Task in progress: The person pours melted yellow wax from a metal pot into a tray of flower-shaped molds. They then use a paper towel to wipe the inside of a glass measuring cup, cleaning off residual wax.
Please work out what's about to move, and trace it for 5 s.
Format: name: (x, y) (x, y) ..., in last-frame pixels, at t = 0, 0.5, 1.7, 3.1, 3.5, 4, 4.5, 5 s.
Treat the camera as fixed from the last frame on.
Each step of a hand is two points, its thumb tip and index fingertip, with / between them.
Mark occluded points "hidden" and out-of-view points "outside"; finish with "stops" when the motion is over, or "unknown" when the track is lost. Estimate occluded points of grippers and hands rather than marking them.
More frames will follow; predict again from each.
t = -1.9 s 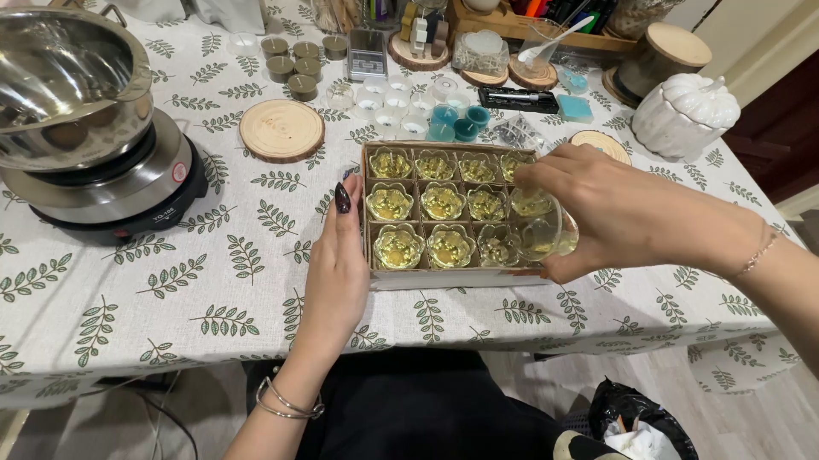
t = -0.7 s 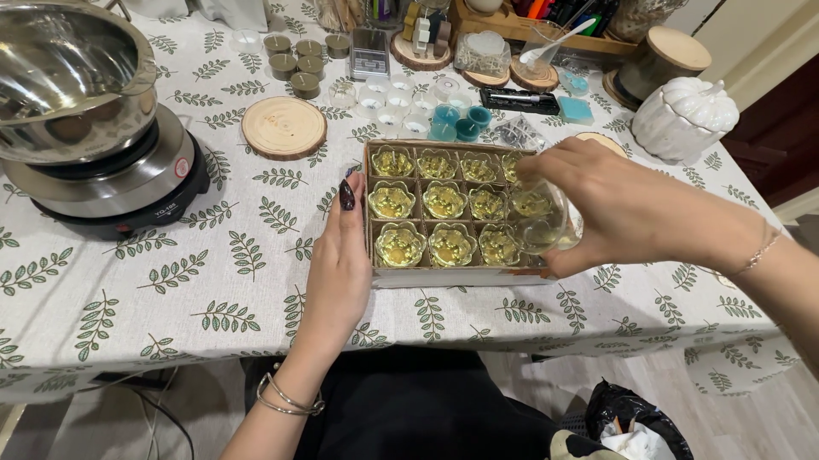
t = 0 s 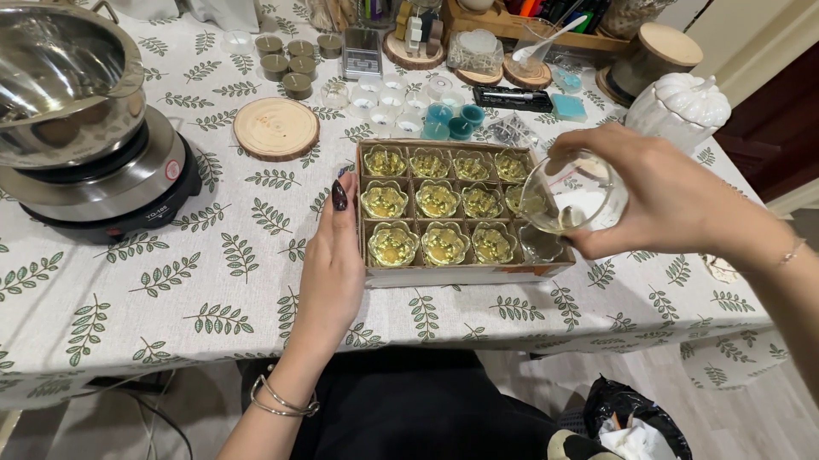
clear glass measuring cup: (573, 198) (582, 218) (602, 201) (605, 203) (604, 206) (582, 224) (589, 217) (609, 206)
left hand: (338, 200)/(350, 176) (339, 203)/(350, 175) (340, 201)/(351, 175) (340, 203)/(351, 175) (339, 203)/(348, 175) (342, 199)/(349, 173) (335, 197)/(343, 173) (426, 156)/(416, 94)
right hand: (581, 236)/(561, 148) (592, 263)/(563, 176) (579, 263)/(522, 184) (580, 265)/(522, 179) (582, 271)/(528, 180) (584, 263)/(539, 176) (589, 259)/(566, 172) (614, 249)/(600, 163)

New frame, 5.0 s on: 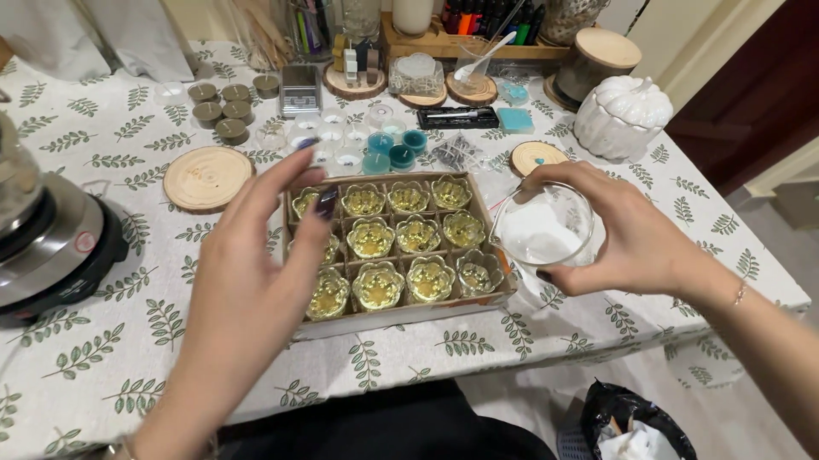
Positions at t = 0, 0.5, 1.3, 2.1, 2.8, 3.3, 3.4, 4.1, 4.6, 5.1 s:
clear glass measuring cup: (544, 229) (602, 207) (638, 223) (438, 136) (465, 122) (539, 158) (548, 165) (596, 211) (596, 229) (596, 234)
white paper towel: (537, 233) (537, 233) (587, 174) (278, 225) (186, 331) stops
steel melting pot with wire handle: (6, 172) (6, 172) (6, 172) (6, 172) (6, 172) outside outside (296, 144) (380, 180) (407, 188)
left hand: (325, 214)/(309, 151) (498, 177)/(508, 160) (564, 157)/(561, 160) (192, 244)/(246, 206) outside outside outside (135, 271)/(180, 314) (274, 294)/(292, 332) (328, 289)/(344, 330)
right hand: (554, 273)/(530, 185) (607, 226)/(608, 153) (635, 240)/(654, 170) (437, 197)/(442, 66) (454, 176)/(465, 52) (542, 179)/(558, 117) (541, 179)/(556, 125) (601, 224)/(626, 153) (597, 241)/(626, 176) (592, 248)/(622, 182)

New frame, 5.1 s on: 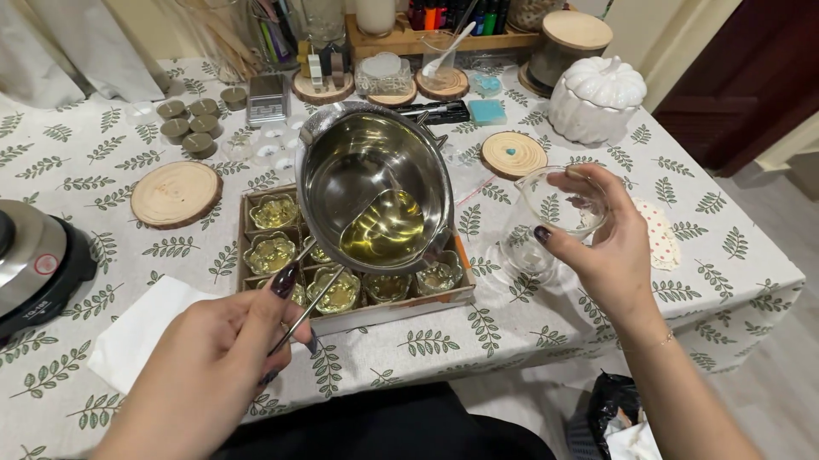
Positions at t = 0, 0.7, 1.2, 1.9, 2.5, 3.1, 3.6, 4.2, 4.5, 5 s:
clear glass measuring cup: (550, 221) (550, 225) (550, 222) (543, 220) (539, 220) stops
steel melting pot with wire handle: (376, 188) (384, 183) (390, 188) (392, 191) (394, 185) (398, 181) (403, 180) stops
left hand: (283, 290)/(305, 329) (292, 298)/(304, 335) (294, 308)/(305, 335) (303, 311)/(310, 328) (306, 307)/(313, 327) (305, 306)/(312, 323) (308, 305)/(312, 321) (312, 305)/(316, 316) stops
right hand: (545, 236)/(573, 168) (550, 241)/(571, 172) (548, 236)/(571, 169) (541, 236)/(563, 170) (538, 237)/(558, 171) (536, 238)/(556, 174) stops

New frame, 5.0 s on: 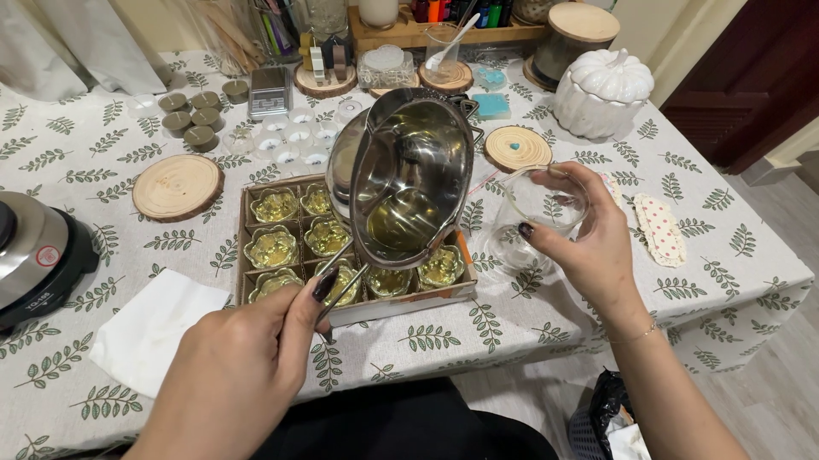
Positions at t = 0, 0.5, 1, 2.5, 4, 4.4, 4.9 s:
clear glass measuring cup: (535, 217) (538, 220) (541, 222) (119, 148) outside stops
white paper towel: (154, 328) (154, 328) (154, 328) (154, 328) (125, 237) (193, 148) (312, 246)
steel melting pot with wire handle: (404, 178) (396, 192) (380, 171) outside outside outside outside
left hand: (310, 305)/(310, 310) (300, 303)/(311, 338) (285, 283)/(305, 310) outside outside/(21, 439) outside outside
right hand: (534, 234)/(553, 168) (536, 237)/(556, 169) (538, 238)/(558, 171) (126, 163)/(147, 106) (167, 199)/(154, 211) (238, 140)/(217, 100) (337, 212)/(322, 193)

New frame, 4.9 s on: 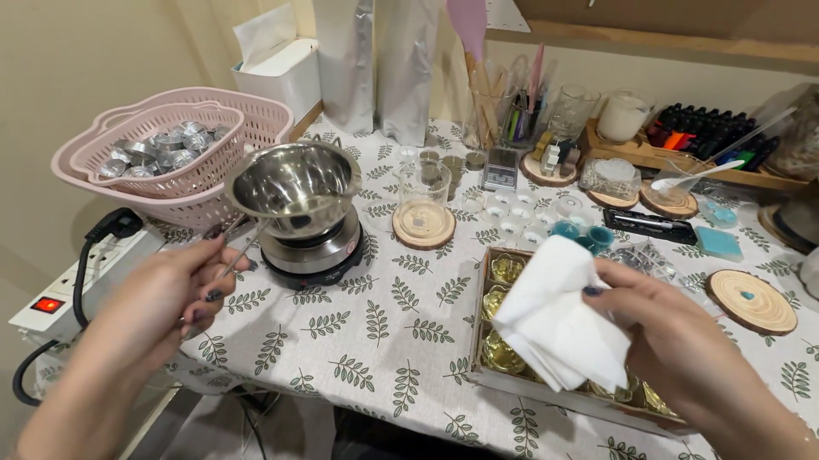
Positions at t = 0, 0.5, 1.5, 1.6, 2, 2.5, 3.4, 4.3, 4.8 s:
clear glass measuring cup: (424, 198) (424, 198) (434, 192) (450, 176) (439, 136) (364, 105) (309, 126) (302, 99) (303, 95)
white paper towel: (561, 316) (441, 366) (382, 301) (385, 305) (393, 316) stops
left hand: (211, 246)/(238, 271) (255, 335)/(203, 273) (345, 288)/(382, 298) (338, 291)/(380, 295) (349, 312)/(378, 311) (346, 307)/(383, 302) stops
right hand: (595, 296)/(570, 273) (461, 329)/(444, 318) (427, 189)/(449, 164) (443, 174)/(462, 152) (440, 131)/(436, 93) (366, 129)/(369, 93) (335, 167)/(288, 116) (353, 123)/(277, 124) (357, 138)/(277, 134)

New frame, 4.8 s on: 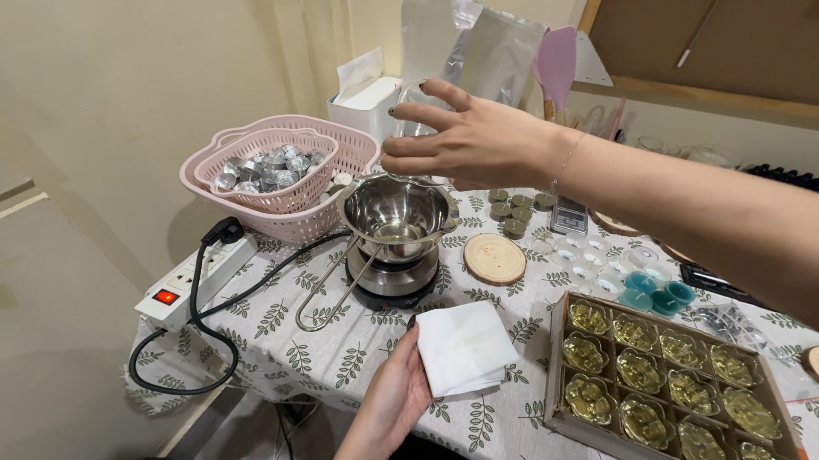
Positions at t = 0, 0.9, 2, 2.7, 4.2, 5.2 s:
clear glass measuring cup: (417, 135) (412, 135) (414, 158) (459, 143) (571, 311) (574, 335)
white paper towel: (465, 348) (465, 349) (468, 347) (457, 340) (502, 317) (530, 375)
left hand: (412, 326)/(448, 327) (411, 328)/(448, 328) (416, 331)/(448, 329) (418, 338)/(445, 333) (483, 303)/(494, 279) (515, 345)/(482, 291)
right hand: (449, 175)/(381, 166) (441, 177)/(377, 169) (451, 200)/(383, 141) (457, 168)/(465, 96) (573, 367)/(570, 260) (556, 380)/(573, 300)

